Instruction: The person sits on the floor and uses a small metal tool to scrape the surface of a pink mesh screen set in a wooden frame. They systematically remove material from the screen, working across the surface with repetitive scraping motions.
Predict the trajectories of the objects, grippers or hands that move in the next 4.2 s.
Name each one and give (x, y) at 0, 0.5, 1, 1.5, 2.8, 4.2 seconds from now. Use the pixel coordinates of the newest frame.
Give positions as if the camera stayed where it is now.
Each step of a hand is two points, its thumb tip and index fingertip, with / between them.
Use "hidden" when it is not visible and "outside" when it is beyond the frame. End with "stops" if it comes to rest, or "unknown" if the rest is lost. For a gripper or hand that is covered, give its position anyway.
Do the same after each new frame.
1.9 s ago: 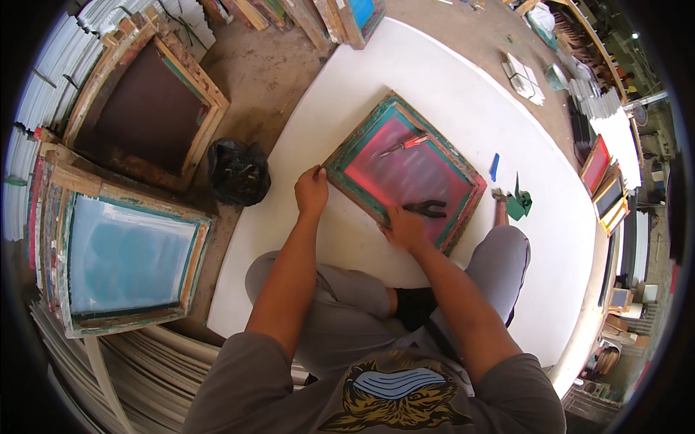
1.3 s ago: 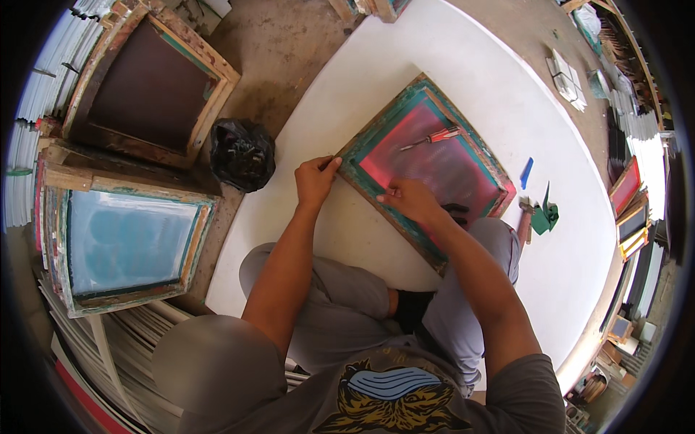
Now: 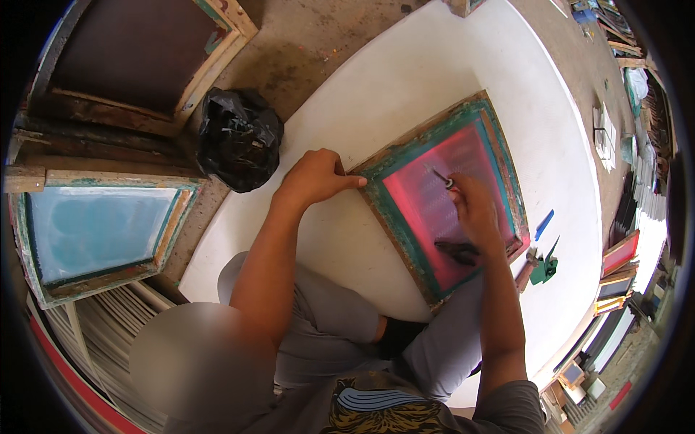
red-handled screwdriver: (450, 184) (399, 183) (392, 186) (388, 177) (393, 171) (393, 204)
left hand: (360, 181)/(336, 177) (387, 199)/(356, 226) (390, 201)/(369, 233) (395, 204)/(376, 230) (397, 202)/(380, 228) (382, 215)/(369, 216)
right hand: (454, 192)/(454, 177) (422, 196)/(405, 177) (417, 191)/(399, 177) (424, 186)/(401, 172) (433, 186)/(396, 171) (401, 222)/(410, 203)

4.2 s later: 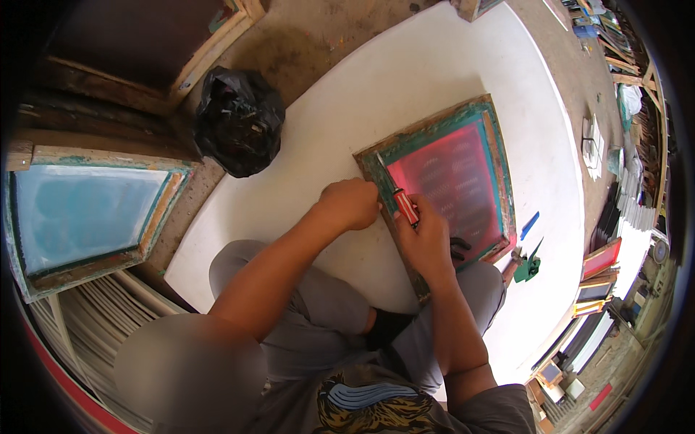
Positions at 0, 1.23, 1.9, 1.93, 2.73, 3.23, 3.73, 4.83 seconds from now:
red-handled screwdriver: (399, 195) (387, 190) (387, 189) (387, 189) (385, 190) (386, 189) (385, 188) (455, 224)
black pliers: (458, 247) (458, 247) (458, 247) (458, 247) (458, 247) (458, 247) (458, 247) (448, 231)
left hand: (377, 207)/(363, 207) (337, 169)/(341, 167) (338, 174)/(341, 171) (338, 174)/(341, 171) (337, 175)/(344, 169) (340, 176)/(347, 164) (340, 174)/(346, 169) (371, 220)/(373, 212)
right hand: (398, 214)/(406, 196) (389, 204)/(389, 187) (389, 202)/(389, 188) (389, 202)/(390, 188) (385, 204)/(389, 191) (387, 202)/(388, 187) (381, 200)/(385, 183) (443, 237)/(450, 230)

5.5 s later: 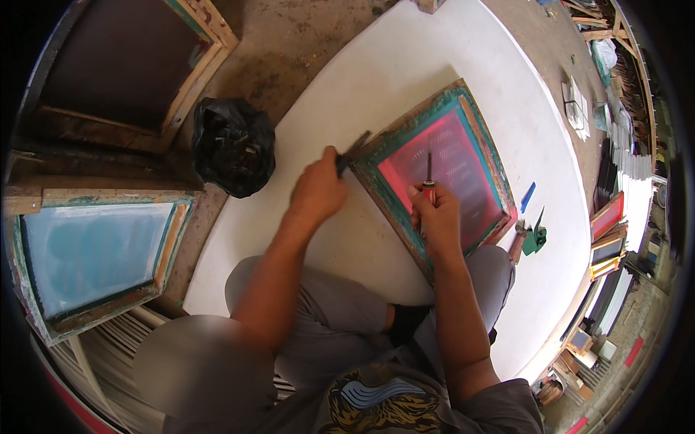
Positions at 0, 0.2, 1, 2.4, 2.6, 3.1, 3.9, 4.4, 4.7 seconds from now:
red-handled screwdriver: (429, 186) (407, 194) (385, 187) (381, 183) stops
black pliers: (347, 157) (325, 175) (329, 167) (334, 166) stops
left hand: (343, 176)/(335, 163) (329, 187)/(312, 183) (332, 186)/(317, 178) (344, 185)/(323, 181) (338, 183)/(324, 182) (329, 186)/(324, 183) stops
right hand: (407, 192)/(410, 190) (399, 205)/(406, 194) (386, 201)/(389, 183) (386, 196)/(383, 182) (385, 196)/(382, 182) (377, 202)/(376, 179) (381, 202)/(378, 181) (382, 199)/(377, 180) (386, 203)/(386, 185)

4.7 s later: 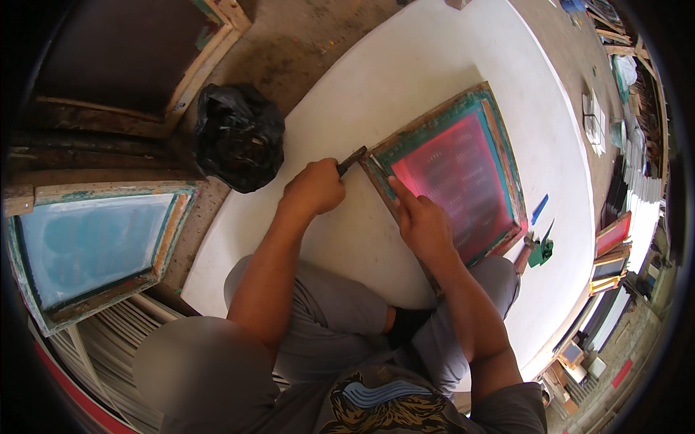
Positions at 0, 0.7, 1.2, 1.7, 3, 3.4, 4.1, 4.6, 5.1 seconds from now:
red-handled screwdriver: (393, 184) (401, 191) (405, 186) (404, 186) (404, 191) (402, 189) (407, 185) stops
right hand: (397, 206)/(399, 185) (405, 190)/(394, 179) (411, 197)/(407, 178) (408, 194)/(404, 175) (407, 208)/(410, 187) (400, 199)/(405, 191) (409, 201)/(417, 184) stops

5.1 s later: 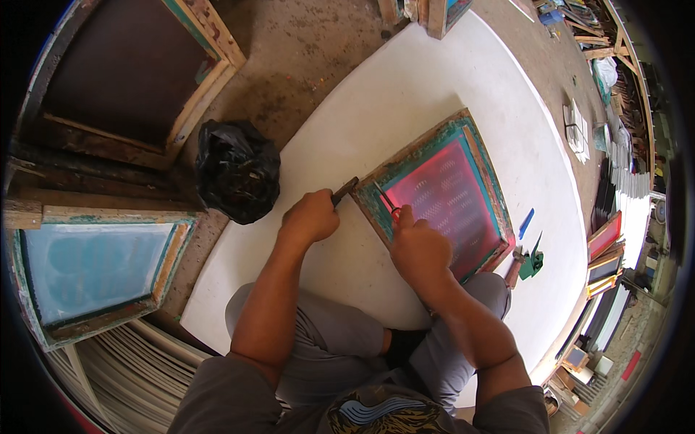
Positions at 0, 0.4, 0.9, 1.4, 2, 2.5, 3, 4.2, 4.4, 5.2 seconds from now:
red-handled screwdriver: (394, 209) (397, 207) (396, 211) (397, 215) (408, 206) (407, 204) (403, 197) (411, 202) stops
right hand: (397, 228)/(407, 214) (400, 224)/(406, 209) (397, 224)/(400, 207) (398, 221)/(391, 222) (410, 219)/(414, 203) (408, 218)/(414, 202) (404, 212)/(412, 202) (413, 214)/(418, 200) (412, 215)/(418, 204) (408, 215)/(413, 205)

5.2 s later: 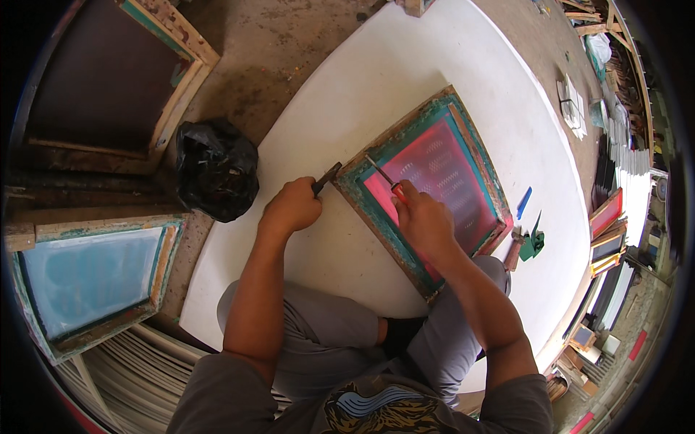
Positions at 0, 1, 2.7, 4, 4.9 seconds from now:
right hand: (397, 201)/(402, 190) (402, 199)/(408, 183) (392, 200)/(392, 195) (402, 186)/(408, 175) (398, 193)/(402, 176)

